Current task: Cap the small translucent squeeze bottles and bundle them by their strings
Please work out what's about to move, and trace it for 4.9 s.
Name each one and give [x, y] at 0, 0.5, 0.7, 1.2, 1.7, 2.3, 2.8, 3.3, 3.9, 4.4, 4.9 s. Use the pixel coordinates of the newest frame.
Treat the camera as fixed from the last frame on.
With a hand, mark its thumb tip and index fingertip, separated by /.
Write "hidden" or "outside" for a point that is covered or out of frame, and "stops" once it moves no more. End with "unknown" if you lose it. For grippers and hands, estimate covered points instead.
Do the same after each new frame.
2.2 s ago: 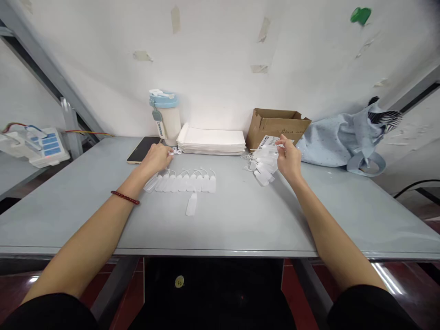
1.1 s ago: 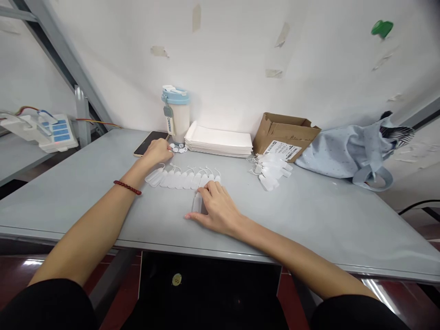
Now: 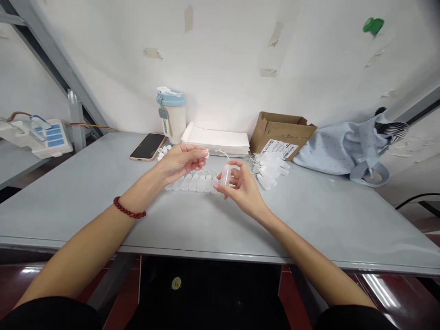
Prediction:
small white bottle cap: [206, 153] [220, 163] [221, 164] [222, 171] [221, 174] [222, 173] [222, 175] [222, 173] [221, 173] [221, 176] [223, 179]
left hand: [210, 153]/[204, 159] [223, 162]/[220, 168] [224, 164]/[222, 166] [223, 172]/[221, 176] [222, 176]/[221, 178] [226, 173]/[222, 178] [225, 179]/[227, 180] [225, 172]/[218, 183] [225, 175]/[222, 181] [225, 177]/[213, 190] [225, 180]/[218, 190]
right hand: [215, 184]/[227, 166] [217, 182]/[224, 166] [217, 183]/[224, 168] [226, 178]/[219, 172] [225, 181]/[221, 173] [224, 181]/[222, 172] [222, 185]/[224, 171] [225, 179]/[225, 173] [226, 176]/[226, 185] [224, 181]/[222, 182] [227, 174]/[230, 188]

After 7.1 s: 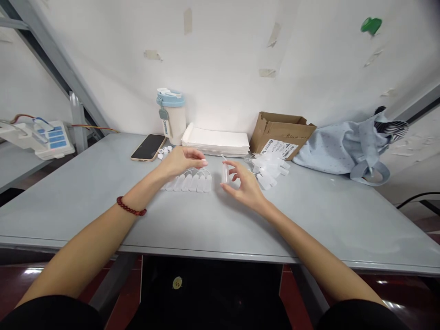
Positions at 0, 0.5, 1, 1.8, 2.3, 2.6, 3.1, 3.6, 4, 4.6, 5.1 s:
small white bottle cap: [205, 162] [217, 167] [213, 171] [217, 164] [218, 168] [219, 169] [221, 167] [220, 169] [221, 171] [218, 168] [222, 169]
left hand: [209, 164]/[205, 161] [220, 166]/[219, 165] [215, 168]/[216, 168] [220, 167]/[219, 164] [223, 163]/[217, 174] [224, 170]/[220, 175] [222, 172]/[223, 170] [222, 172]/[224, 171] [223, 174]/[225, 172] [222, 161]/[221, 169] [224, 171]/[222, 175]
right hand: [222, 185]/[221, 164] [221, 188]/[217, 165] [226, 184]/[212, 170] [227, 172]/[223, 178] [231, 175]/[222, 166] [230, 176]/[224, 168] [229, 175]/[225, 169] [235, 172]/[226, 166] [233, 175]/[225, 167] [232, 173]/[223, 166] [235, 173]/[226, 167]

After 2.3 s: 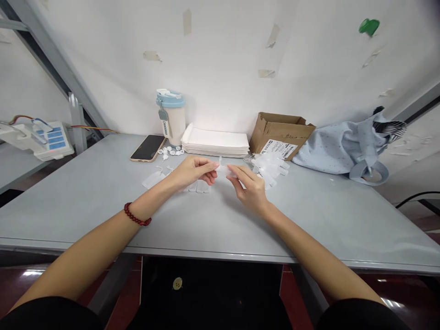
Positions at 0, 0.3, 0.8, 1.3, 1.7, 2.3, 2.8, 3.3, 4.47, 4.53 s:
left hand: [222, 163]/[217, 175] [223, 170]/[219, 176] [222, 172]/[223, 170] [222, 173]/[224, 172] [223, 175]/[225, 172] [222, 161]/[221, 169] [224, 171]/[222, 175] [225, 174]/[224, 177] unknown
right hand: [231, 175]/[222, 166] [230, 176]/[223, 169] [229, 175]/[224, 170] [235, 173]/[225, 166] [232, 175]/[225, 168] [232, 173]/[222, 166] [235, 173]/[226, 167] [230, 173]/[232, 183] [234, 173]/[232, 169] [225, 178]/[223, 173]

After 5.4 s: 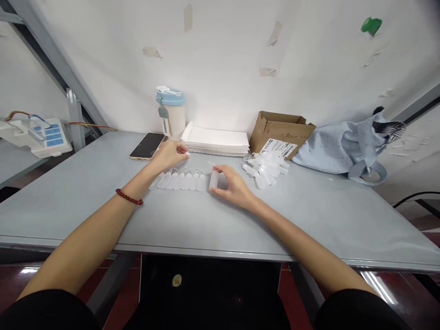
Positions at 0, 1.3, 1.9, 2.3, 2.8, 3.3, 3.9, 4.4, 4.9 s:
small translucent squeeze bottle: [214, 181] [216, 179] [215, 182] [216, 178] [226, 174] stops
small white bottle cap: [188, 154] [214, 170] [211, 174] [212, 170] [218, 170] [217, 168] [220, 172] stops
left hand: [189, 157]/[188, 154] [216, 168]/[216, 171] [213, 171]/[215, 172] [214, 168]/[214, 168] [221, 172]/[219, 164] [222, 164]/[217, 170] [223, 172]/[215, 183] [223, 168]/[218, 181] [223, 171]/[215, 185]
right hand: [211, 189]/[210, 169] [223, 190]/[219, 178] [222, 189]/[215, 183] [220, 188]/[215, 186] [229, 166]/[233, 174] [230, 174]/[226, 167] [229, 169]/[232, 183] [229, 174]/[226, 169] [231, 173]/[227, 175]

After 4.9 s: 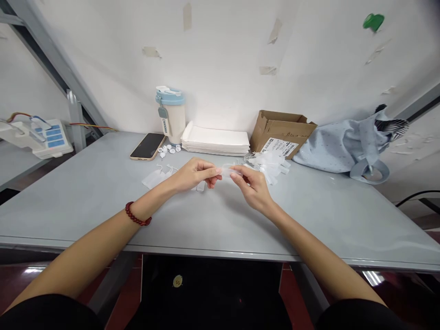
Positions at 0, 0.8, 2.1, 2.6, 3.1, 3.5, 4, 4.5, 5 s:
small translucent squeeze bottle: [227, 171] [228, 170] [261, 161] hidden hidden hidden hidden hidden hidden
small translucent squeeze bottle: [201, 186] [201, 186] [201, 186] [201, 186] [201, 186] [201, 183] [213, 177] stops
small white bottle cap: hidden hidden hidden hidden hidden hidden [199, 156] [212, 163] [212, 166]
left hand: [223, 171]/[216, 185] [222, 168]/[222, 174] [194, 151]/[194, 149] [165, 147]/[168, 146] unknown
right hand: [231, 172]/[227, 175] [230, 171]/[225, 170] [261, 163]/[259, 158] [238, 172]/[236, 168] [205, 189]/[205, 176] [200, 192]/[199, 176] [218, 186]/[209, 166] [216, 185]/[211, 165] [218, 184]/[208, 174]

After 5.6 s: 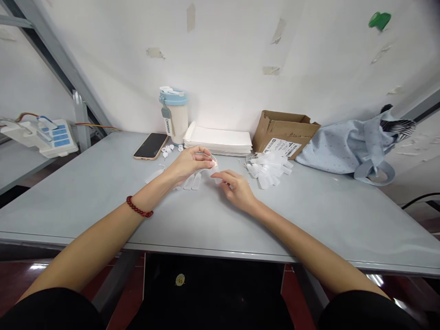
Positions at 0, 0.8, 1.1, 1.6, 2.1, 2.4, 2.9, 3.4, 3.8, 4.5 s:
small translucent squeeze bottle: [216, 174] [221, 176] [221, 177] [221, 177] [223, 181] [224, 181] [222, 182] [223, 180] [222, 177] [223, 175]
small white bottle cap: [214, 164] [218, 165] [219, 167] [218, 169] [218, 172] [220, 171] [219, 173] [222, 174] [220, 172] [220, 170]
left hand: [215, 165]/[210, 157] [218, 166]/[218, 156] [221, 167]/[220, 163] [218, 166]/[220, 166] [218, 172]/[219, 163] [217, 170]/[219, 163] [222, 170]/[220, 170] [223, 174]/[225, 171] [225, 169]/[220, 172] [222, 170]/[222, 169]
right hand: [223, 183]/[210, 179] [222, 179]/[234, 179] [220, 180]/[234, 180] [221, 183]/[234, 182] [223, 180]/[232, 179] [224, 179]/[231, 178] [222, 182]/[234, 181] [220, 182]/[234, 181] [219, 182]/[234, 180] [222, 178]/[227, 172]

